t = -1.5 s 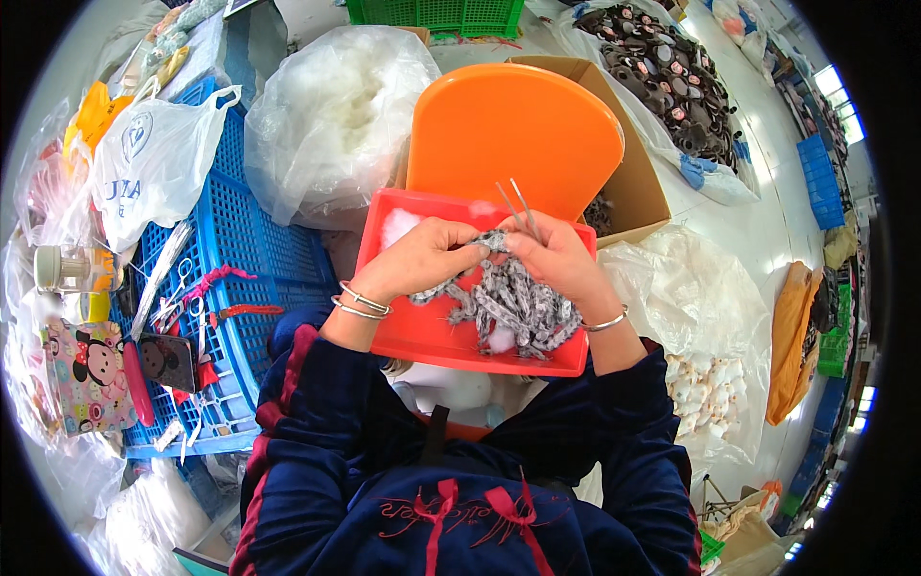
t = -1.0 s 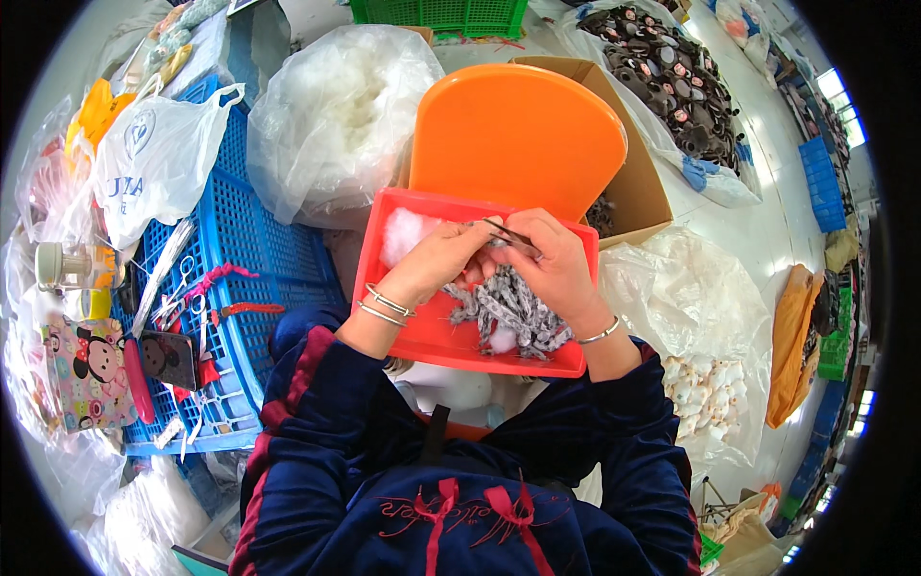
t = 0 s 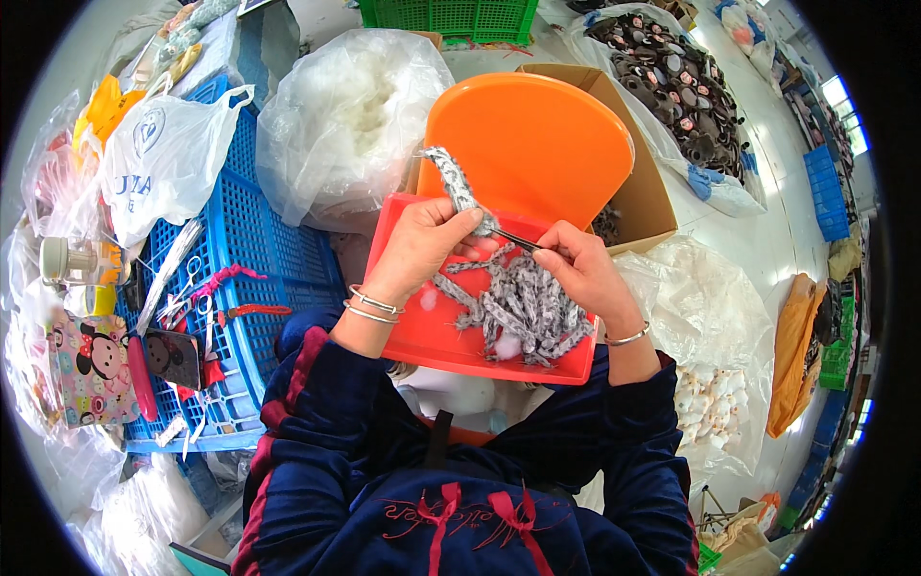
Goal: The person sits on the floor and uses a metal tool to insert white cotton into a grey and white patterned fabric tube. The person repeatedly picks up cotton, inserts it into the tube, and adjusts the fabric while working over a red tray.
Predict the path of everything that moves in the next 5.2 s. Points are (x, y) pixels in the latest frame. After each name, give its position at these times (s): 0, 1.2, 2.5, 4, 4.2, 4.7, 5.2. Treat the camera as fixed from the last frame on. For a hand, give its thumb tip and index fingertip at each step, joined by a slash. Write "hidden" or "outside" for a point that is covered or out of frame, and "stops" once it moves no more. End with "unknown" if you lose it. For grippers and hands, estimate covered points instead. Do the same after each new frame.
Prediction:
metal tweezers: (521, 242) (521, 249) (499, 213) (495, 238) (499, 256) (500, 243) (492, 258)
grey and white patterned fabric tube: (459, 187) (464, 206) (353, 143) (415, 183) (363, 163) (417, 182) (407, 175)
wad of white cotton: (416, 242) (416, 242) (416, 242) (461, 263) (411, 223) (464, 254) (455, 269)
left hand: (477, 210)/(487, 220) (489, 232)/(485, 247) (386, 147)/(399, 149) (426, 185)/(448, 195) (371, 163)/(395, 166) (431, 185)/(451, 193) (413, 175)/(435, 187)
right hand: (539, 257)/(546, 257) (535, 260)/(544, 262) (500, 237)/(506, 235) (468, 277)/(460, 252) (497, 274)/(504, 266) (465, 277)/(462, 261) (470, 280)/(470, 270)

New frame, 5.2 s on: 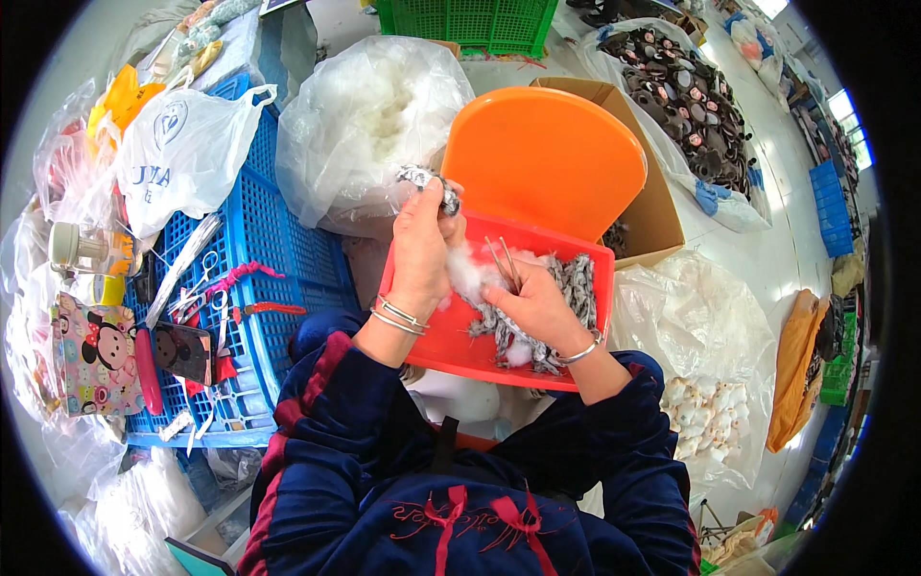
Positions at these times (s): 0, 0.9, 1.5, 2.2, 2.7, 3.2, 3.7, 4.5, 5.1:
metal tweezers: (507, 266) (535, 242) (523, 246) (535, 232) (526, 243) (531, 248) (548, 257) (547, 234) (546, 215)
grey and white patterned fabric tube: (429, 183) (441, 187) (458, 192) (450, 181) (463, 188) (477, 197) (487, 221) (493, 221) (499, 223)
wad of white cotton: (473, 275) (510, 250) (517, 259) (518, 253) (520, 261) stops
left hand: (434, 183)/(456, 196) (455, 190)/(474, 200) (481, 207)/(492, 216) (485, 208)/(490, 221) (491, 218)/(502, 229) (494, 218)/(493, 242) (495, 222)/(500, 231) (506, 227)/(514, 233) (504, 226)/(504, 238)
right hand: (485, 288)/(485, 277) (542, 258)/(546, 256) (544, 259)/(550, 258) (549, 257)/(554, 254) (543, 258)/(549, 255) (535, 259)/(538, 258) (539, 261)/(539, 258) (526, 262)/(524, 260) (531, 246)/(523, 249)

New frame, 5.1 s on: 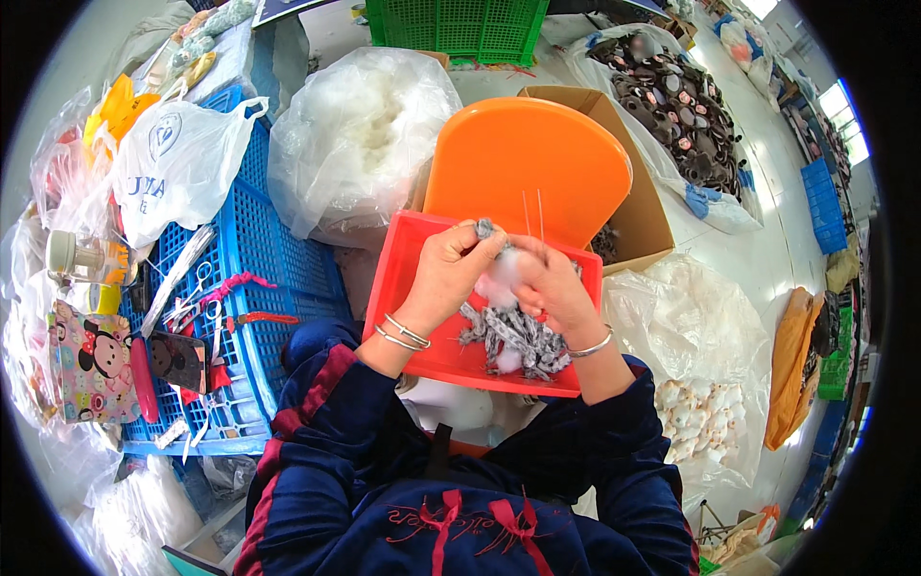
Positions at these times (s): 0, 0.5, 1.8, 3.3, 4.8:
metal tweezers: (534, 223) (549, 225) (576, 213) (620, 212) (613, 225)
grey and white patterned fabric tube: (488, 232) (477, 226) (499, 248) (560, 249) (555, 249)
wad of white cotton: (505, 275) (509, 270) (527, 286) stops
left hand: (493, 234)/(493, 246) (490, 230)/(495, 238) (507, 247)/(513, 261) (518, 284)/(515, 306) (510, 268)/(514, 265)
right hand: (519, 254)/(512, 256) (513, 259)/(514, 259) (537, 240)/(531, 227) (574, 224)/(569, 236) (561, 239)/(554, 241)

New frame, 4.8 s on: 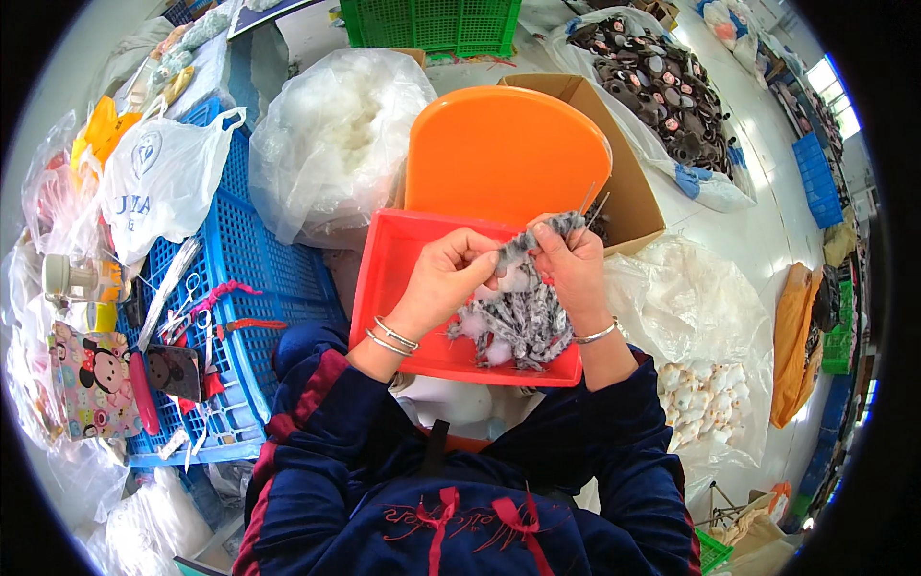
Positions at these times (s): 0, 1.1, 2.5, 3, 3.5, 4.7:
metal tweezers: (593, 209) (597, 207) (507, 241) (510, 271) hidden (504, 250)
grey and white patterned fabric tube: (535, 238) (525, 237) (469, 237) (481, 267) (469, 284) (493, 270)
left hand: (491, 259)/(494, 256) (484, 255)/(479, 249) (465, 231)/(480, 221) (480, 267)/(482, 268) (476, 280)/(475, 289) (489, 271)/(491, 271)
right hand: (540, 227)/(534, 229) (549, 224)/(545, 220) (526, 255)/(531, 252) (525, 281)/(529, 276) (561, 304)/(554, 301) (501, 280)/(501, 267)

